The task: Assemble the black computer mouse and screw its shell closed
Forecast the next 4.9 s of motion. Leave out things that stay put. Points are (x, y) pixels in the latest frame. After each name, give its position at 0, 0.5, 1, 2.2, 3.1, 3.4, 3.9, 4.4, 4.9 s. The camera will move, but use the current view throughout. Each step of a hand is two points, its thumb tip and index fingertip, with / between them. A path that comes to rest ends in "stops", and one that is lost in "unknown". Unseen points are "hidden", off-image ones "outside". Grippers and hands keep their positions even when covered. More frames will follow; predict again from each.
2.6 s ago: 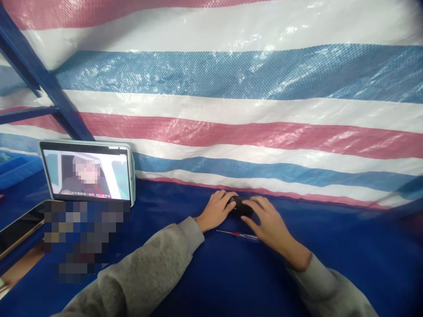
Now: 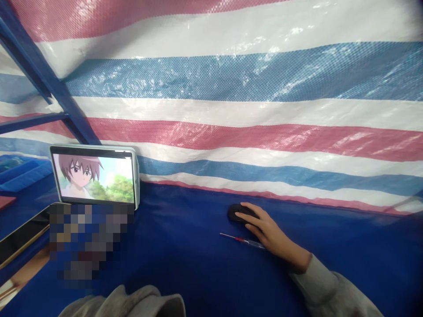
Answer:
black computer mouse (top shell): (241, 213) (240, 213) (251, 219) (244, 210) (246, 212) (247, 212) (249, 212) (252, 215) (254, 214)
small red and clear screwdriver: (243, 240) (243, 240) (243, 240) (243, 241) (256, 198) (257, 197) (265, 198) stops
right hand: (248, 225)/(237, 214) (249, 225)/(237, 215) (250, 224)/(240, 209) (259, 252)/(259, 245) (262, 191)/(264, 197) (262, 191)/(263, 197) (267, 191)/(266, 197) (259, 191)/(264, 195) (267, 192)/(260, 192)

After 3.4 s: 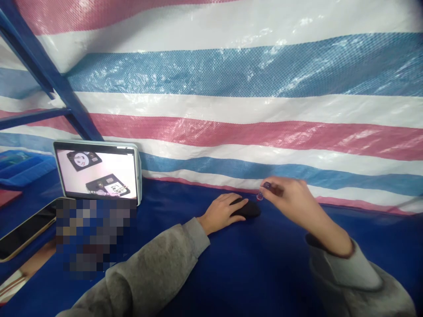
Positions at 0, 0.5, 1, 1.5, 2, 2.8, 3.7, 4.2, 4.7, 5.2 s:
black computer mouse (top shell): (248, 210) (251, 210) (253, 213) (255, 211) stops
small red and clear screwdriver: (262, 194) (271, 195) (269, 194) (271, 196) (273, 196) (275, 196) (276, 201) (275, 200) (277, 198) (278, 194)
right hand: (264, 189)/(265, 195) (269, 189)/(268, 195) (261, 188)/(266, 192) (269, 189)/(262, 189) (274, 189)/(262, 183) (274, 188)/(264, 184) (279, 192)/(262, 181) (277, 190)/(262, 180) stops

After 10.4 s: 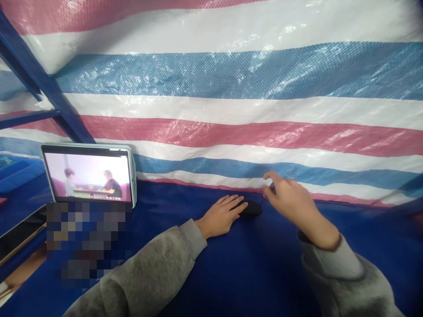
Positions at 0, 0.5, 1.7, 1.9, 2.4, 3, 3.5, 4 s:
right hand: (266, 184)/(265, 179) (270, 185)/(268, 180) (269, 189)/(258, 182) (268, 187)/(256, 182) (270, 190)/(252, 183) stops

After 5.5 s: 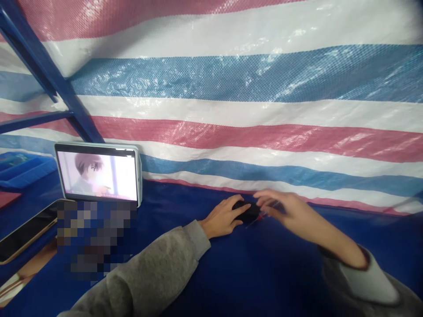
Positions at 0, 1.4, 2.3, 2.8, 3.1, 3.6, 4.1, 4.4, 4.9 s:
black computer mouse (top shell): (248, 211) (246, 213) (248, 201) (245, 199) (245, 199) (247, 195) stops
small red and clear screwdriver: (260, 216) (241, 244) stops
green and brown circuit board: hidden hidden (241, 215) (242, 218) (242, 217) (247, 206) stops
left hand: (243, 223)/(251, 206) (244, 227)/(245, 199) (234, 201)/(236, 189) (237, 215)/(240, 208) (237, 216)/(242, 209) (241, 210)/(244, 202) (239, 209)/(247, 200) (240, 211)/(247, 202) (240, 210)/(245, 196)
right hand: (266, 206)/(254, 198) (246, 220)/(246, 205) (257, 206)/(258, 193) (255, 208)/(251, 198) (256, 207)/(252, 198) (252, 214)/(252, 199) (254, 212)/(255, 199) (256, 211)/(254, 204) (258, 211)/(258, 221)

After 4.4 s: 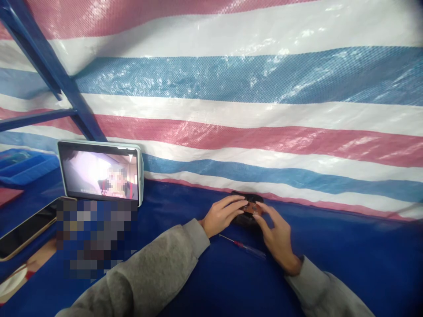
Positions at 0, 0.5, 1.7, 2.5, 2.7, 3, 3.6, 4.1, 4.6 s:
left hand: (242, 212)/(249, 204) (242, 211)/(247, 198) (241, 209)/(244, 198) (243, 211)/(246, 196) (243, 211)/(246, 196) (241, 209)/(247, 196) (243, 213)/(249, 202) (245, 213)/(245, 200) (242, 211)/(245, 201)
right hand: (258, 213)/(255, 206) (260, 213)/(259, 223) (257, 213)/(258, 202) (257, 215)/(259, 200) (256, 214)/(258, 201) (256, 215)/(258, 202) (258, 214)/(258, 227) (254, 214)/(255, 201) (253, 214)/(256, 202)

